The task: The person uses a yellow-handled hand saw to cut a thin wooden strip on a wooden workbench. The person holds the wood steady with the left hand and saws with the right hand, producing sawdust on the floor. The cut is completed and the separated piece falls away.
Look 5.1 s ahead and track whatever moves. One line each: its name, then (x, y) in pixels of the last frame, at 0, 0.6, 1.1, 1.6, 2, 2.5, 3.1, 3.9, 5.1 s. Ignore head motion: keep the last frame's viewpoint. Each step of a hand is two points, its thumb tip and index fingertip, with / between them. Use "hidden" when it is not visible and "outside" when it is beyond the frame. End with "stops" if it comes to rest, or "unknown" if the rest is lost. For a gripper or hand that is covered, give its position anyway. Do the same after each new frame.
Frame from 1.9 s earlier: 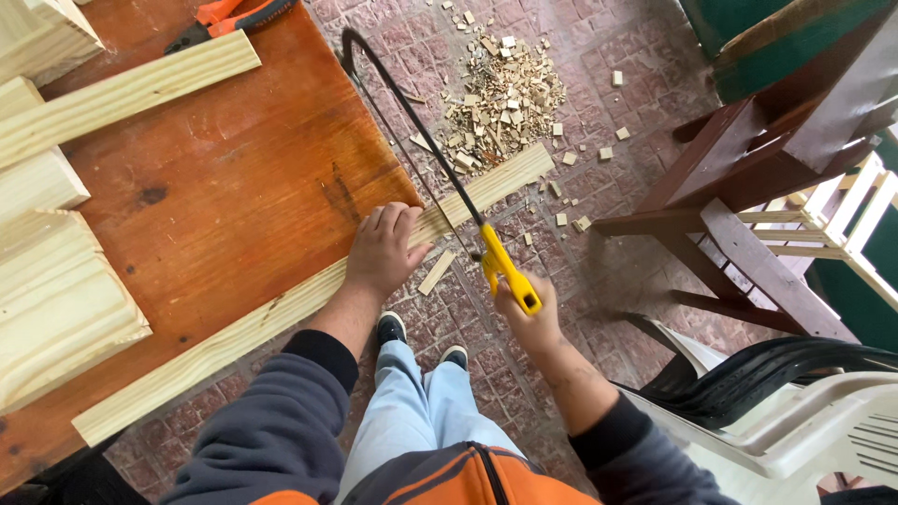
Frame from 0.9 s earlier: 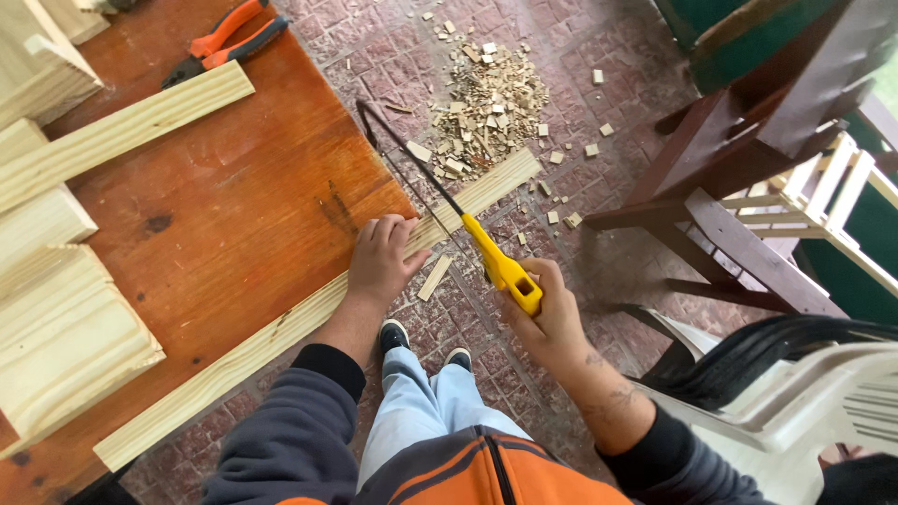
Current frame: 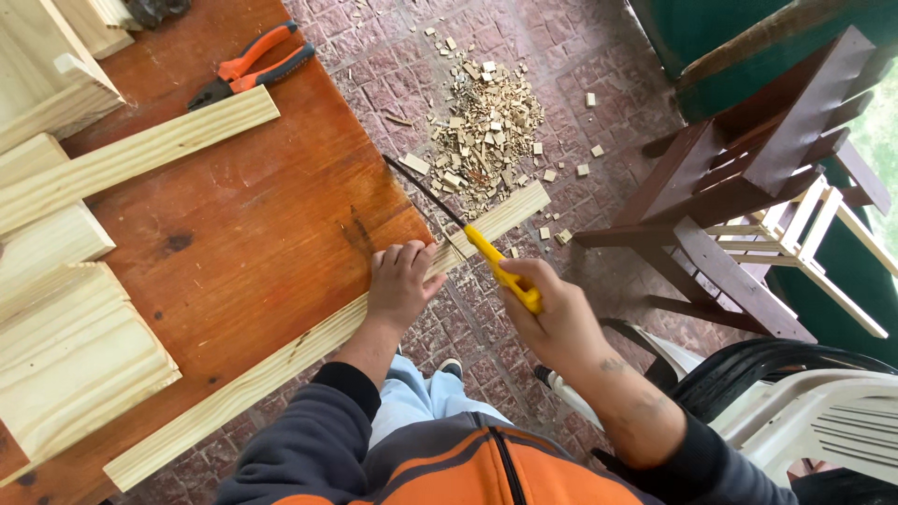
yellow-handled hacksaw: (470, 233) (417, 180) (432, 202) (431, 193) (423, 182) (450, 216) (509, 309) (502, 277) (527, 322)
right hand: (503, 297)/(500, 263) (439, 228)/(437, 203) (459, 275)/(460, 246) (449, 236)/(450, 215) (419, 189)/(421, 174) (469, 275)/(474, 257) (519, 363)/(516, 366) (516, 333)/(506, 329) (539, 373)/(531, 372)

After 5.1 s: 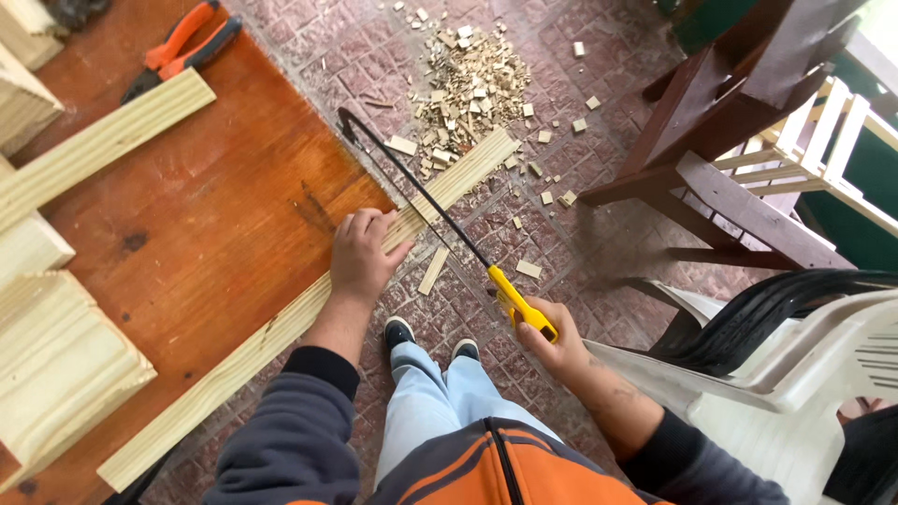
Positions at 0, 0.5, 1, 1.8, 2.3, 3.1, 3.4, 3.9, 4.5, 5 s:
yellow-handled hacksaw: (495, 274) (488, 269) (462, 230) (434, 198) (370, 148) (431, 210) (504, 295) (427, 203) (423, 207) (428, 224)
right hand: (512, 325)/(506, 326) (506, 316)/(503, 316) (480, 289)/(475, 281) (491, 271)/(490, 236) (396, 200)/(400, 170) (457, 273)/(453, 259) (518, 337)/(518, 337) (454, 270)/(450, 257) (454, 278)/(449, 257) (461, 289)/(455, 272)

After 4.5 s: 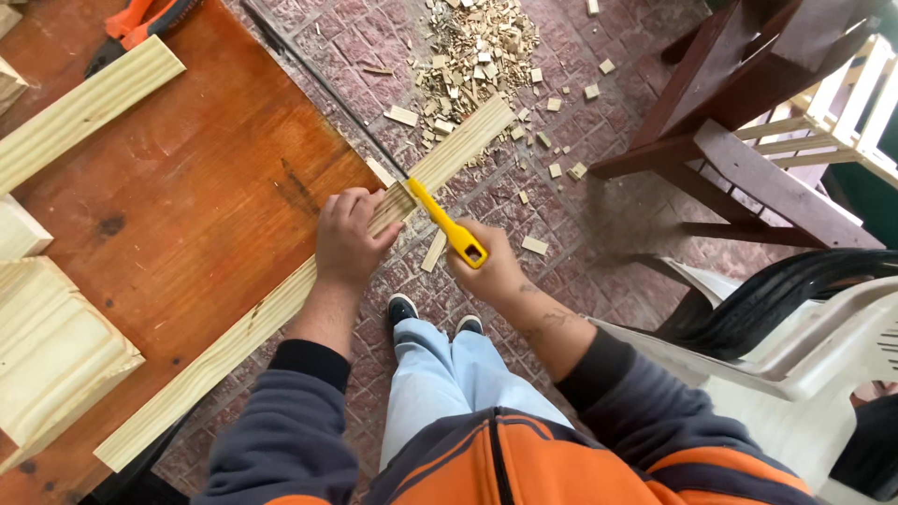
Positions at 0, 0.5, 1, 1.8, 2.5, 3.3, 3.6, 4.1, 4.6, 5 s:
yellow-handled hacksaw: (414, 187) (420, 204) (427, 200) (436, 193) (488, 274) (464, 254) (404, 158) (404, 193) (416, 198) (429, 226)
right hand: (449, 262)/(443, 240) (456, 274)/(449, 256) (453, 276)/(453, 249) (461, 272)/(459, 254) (513, 342)/(512, 319) (484, 303)/(490, 309) (435, 226)/(436, 224) (431, 251)/(436, 250) (445, 265)/(445, 256) (466, 300)/(470, 274)

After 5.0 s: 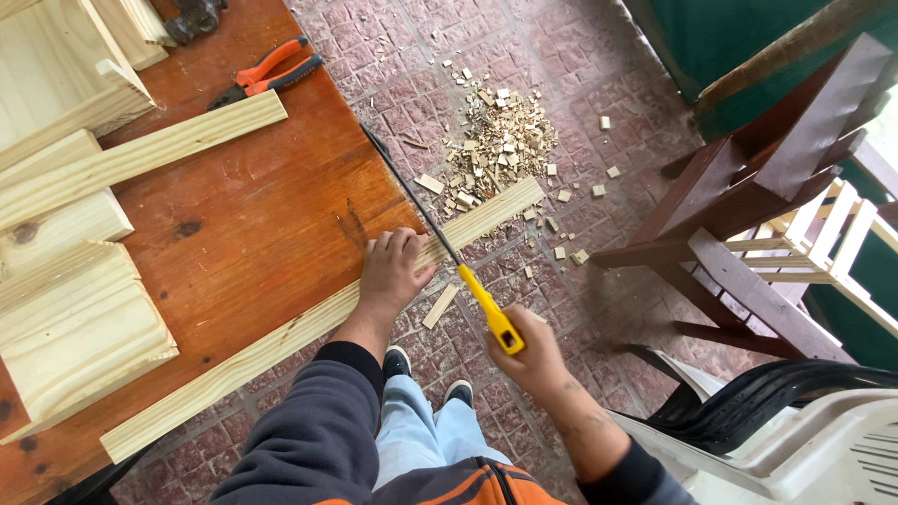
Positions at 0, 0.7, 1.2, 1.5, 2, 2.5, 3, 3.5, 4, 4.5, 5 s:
yellow-handled hacksaw: (464, 272) (424, 185) (425, 172) (425, 183) (432, 198) (449, 172) (478, 249) (517, 344) (467, 251) (496, 287) (538, 348)
right hand: (487, 341)/(494, 319) (441, 241)/(447, 217) (440, 224)/(448, 197) (444, 239)/(450, 232) (456, 267)/(464, 258) (469, 228)/(468, 220) (492, 309)/(490, 307) (525, 371)/(526, 377) (478, 309)/(480, 308) (500, 339)/(501, 343) (557, 407)/(561, 413)

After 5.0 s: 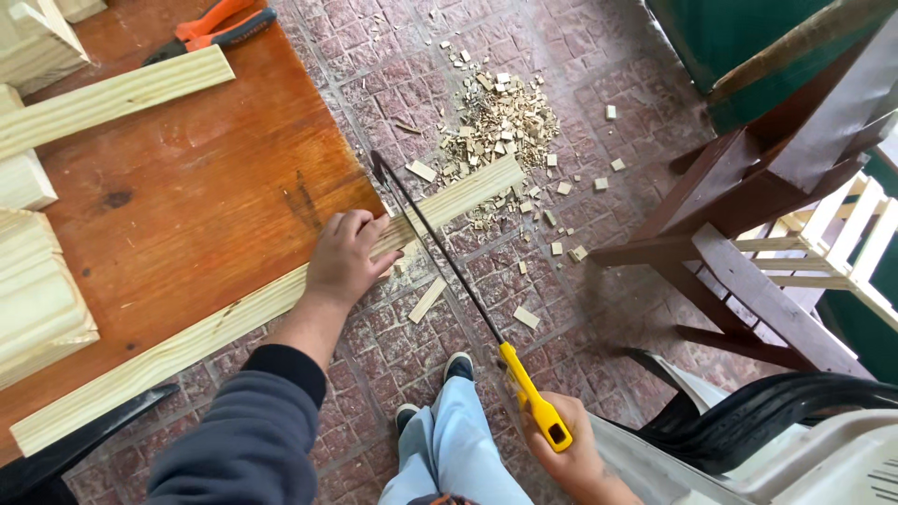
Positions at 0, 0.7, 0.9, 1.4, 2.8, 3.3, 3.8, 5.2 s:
yellow-handled hacksaw: (507, 351) (489, 303) (428, 206) (493, 315) (432, 223) (454, 275) (498, 310) (362, 140)
right hand: (523, 419)/(528, 427) (491, 364)/(494, 375) (440, 282)/(445, 293) (495, 381)/(501, 399) (441, 301)/(445, 306) (460, 342)/(465, 349) (519, 388)/(525, 402) (361, 186)/(372, 162)

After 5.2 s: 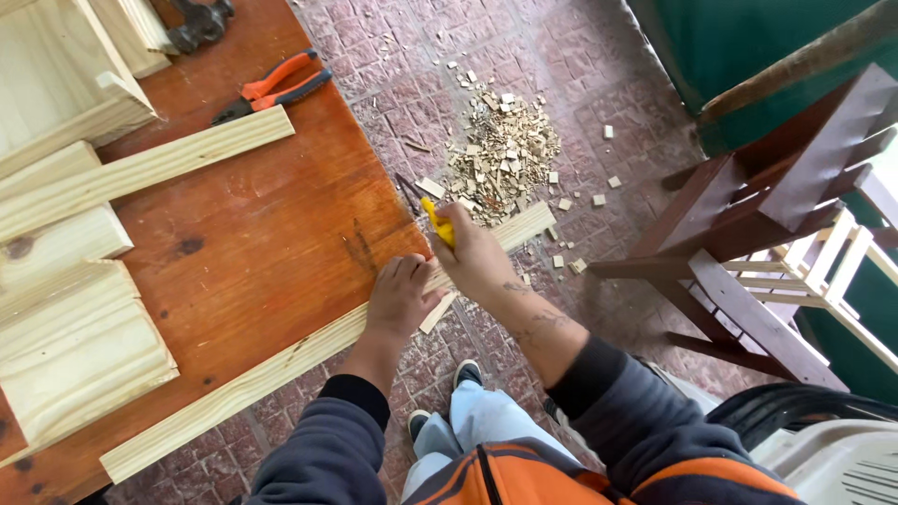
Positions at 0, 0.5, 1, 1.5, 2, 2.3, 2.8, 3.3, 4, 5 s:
yellow-handled hacksaw: (428, 205) (489, 265) (460, 228) (454, 230) (527, 359) (488, 316) (542, 383) (495, 305) (536, 369) (500, 282)
right hand: (427, 245)/(435, 223) (525, 338)/(524, 292) (474, 283)/(482, 255) (476, 297)/(488, 263) (540, 407)/(541, 414) (497, 368)/(508, 374) (554, 439)/(558, 438) (511, 364)/(514, 364) (543, 434)/(547, 435) (527, 352)/(536, 315)

